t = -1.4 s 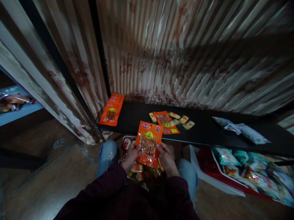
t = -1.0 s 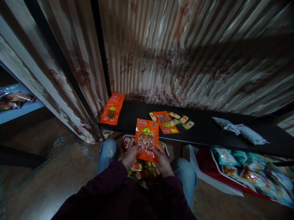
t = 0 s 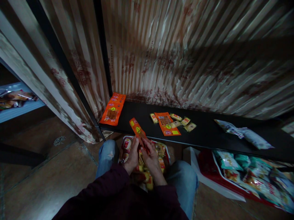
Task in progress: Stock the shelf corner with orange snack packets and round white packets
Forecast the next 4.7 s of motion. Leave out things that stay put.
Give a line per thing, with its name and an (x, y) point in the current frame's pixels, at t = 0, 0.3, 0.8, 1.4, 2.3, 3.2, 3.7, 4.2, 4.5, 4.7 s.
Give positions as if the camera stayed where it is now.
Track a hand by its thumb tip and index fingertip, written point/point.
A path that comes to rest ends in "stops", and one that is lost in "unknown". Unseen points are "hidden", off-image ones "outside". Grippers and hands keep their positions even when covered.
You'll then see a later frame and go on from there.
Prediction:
orange snack packet: (139, 133) (137, 134) (138, 140) (138, 137) (144, 140) (136, 134) (123, 124) (116, 117) (113, 116) (113, 115)
left hand: (139, 138)/(141, 137) (135, 136)/(138, 136) (132, 135)/(139, 136) (134, 136)/(140, 136) (144, 145)/(142, 134) (132, 139)/(130, 133) (118, 127)/(115, 122) (111, 120)/(109, 115) (109, 118)/(106, 114) (108, 117)/(105, 113)
right hand: (141, 147)/(142, 139) (137, 149)/(139, 141) (143, 148)/(144, 139) (134, 152)/(142, 140) (145, 147)/(141, 145) (139, 139)/(136, 139) (126, 128)/(124, 130) (119, 121)/(118, 124) (117, 119)/(118, 120) (116, 118)/(117, 119)

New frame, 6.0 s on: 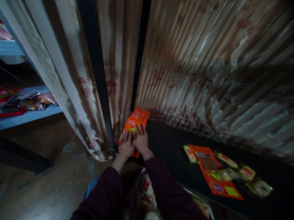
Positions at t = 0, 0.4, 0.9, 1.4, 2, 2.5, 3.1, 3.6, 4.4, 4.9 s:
orange snack packet: (213, 170) (213, 170) (213, 170) (213, 170) (213, 170) (213, 170) (209, 172) (204, 168) (204, 176) (206, 188)
small yellow snack packet: (222, 175) (222, 175) (222, 175) (222, 175) (222, 175) (222, 175) (228, 183) (243, 187) (245, 193) (245, 193)
left hand: (132, 141)/(131, 132) (133, 142)/(130, 132) (135, 143)/(131, 132) (139, 144)/(137, 135) (165, 186)/(173, 184) (181, 217)/(189, 213) outside outside (199, 218)/(201, 196) outside/(200, 206)
right hand: (135, 133)/(135, 126) (131, 128)/(133, 124) (133, 129)/(134, 123) (152, 155)/(151, 149) (206, 191)/(208, 182) (202, 197)/(206, 187) (209, 192)/(206, 181) (223, 189)/(220, 180) (215, 207)/(205, 191) outside/(206, 203)

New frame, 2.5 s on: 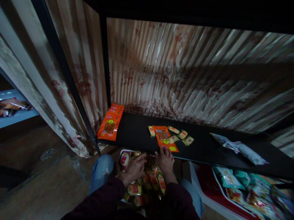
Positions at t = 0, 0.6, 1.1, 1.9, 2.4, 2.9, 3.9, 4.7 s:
orange snack packet: (164, 138) (163, 139) (162, 138) (162, 142) (161, 148) (161, 153) (160, 168) (144, 169)
small yellow snack packet: (169, 141) (171, 141) (178, 141) stops
left hand: (142, 165)/(148, 162) (146, 166)/(151, 165) (154, 167)/(159, 164) (154, 164)/(156, 152) (151, 166)/(155, 157) (152, 169)/(157, 160) (144, 158)/(152, 163) (139, 158)/(140, 155)
right hand: (157, 153)/(160, 147) (160, 148)/(160, 143) (168, 145)/(169, 141) (165, 157)/(160, 150) (165, 165)/(159, 156) (165, 171)/(158, 163) (145, 157)/(143, 154) (152, 163)/(149, 162)

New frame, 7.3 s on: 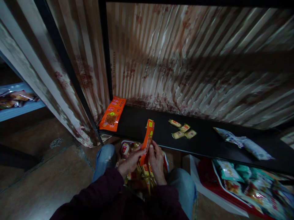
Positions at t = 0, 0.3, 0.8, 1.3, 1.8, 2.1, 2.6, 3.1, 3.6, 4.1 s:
orange snack packet: (147, 142) (152, 143) (153, 146) (152, 147) (150, 147) (149, 147) (145, 146) (140, 140) (135, 135) (127, 129)
left hand: (148, 150)/(149, 146) (153, 155)/(152, 146) (152, 158)/(152, 147) (147, 156)/(150, 149) (142, 153)/(143, 147) (141, 152)/(141, 147) (136, 149)/(138, 145) (132, 144)/(135, 141) (127, 139)/(130, 137) (120, 132)/(123, 130)
right hand: (152, 146)/(150, 141) (155, 147)/(148, 143) (154, 149)/(148, 145) (156, 148)/(150, 147) stops

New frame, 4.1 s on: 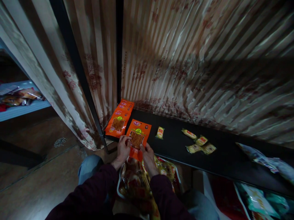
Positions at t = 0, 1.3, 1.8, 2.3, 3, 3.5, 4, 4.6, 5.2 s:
orange snack packet: (136, 139) (119, 125) stops
left hand: (128, 141)/(131, 140) (113, 128)/(116, 126) (114, 128)/(115, 125) (119, 128)/(119, 122) stops
right hand: (140, 144)/(140, 141) (124, 129)/(123, 126) (124, 129)/(123, 127) (125, 129)/(126, 125) (124, 127)/(124, 124) unknown

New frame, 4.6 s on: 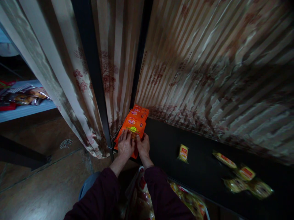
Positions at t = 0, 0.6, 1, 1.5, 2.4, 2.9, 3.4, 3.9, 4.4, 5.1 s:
right hand: (138, 135)/(142, 133) (144, 133)/(141, 132) (144, 129)/(143, 131) (141, 128)/(141, 129) (143, 126)/(142, 126) unknown

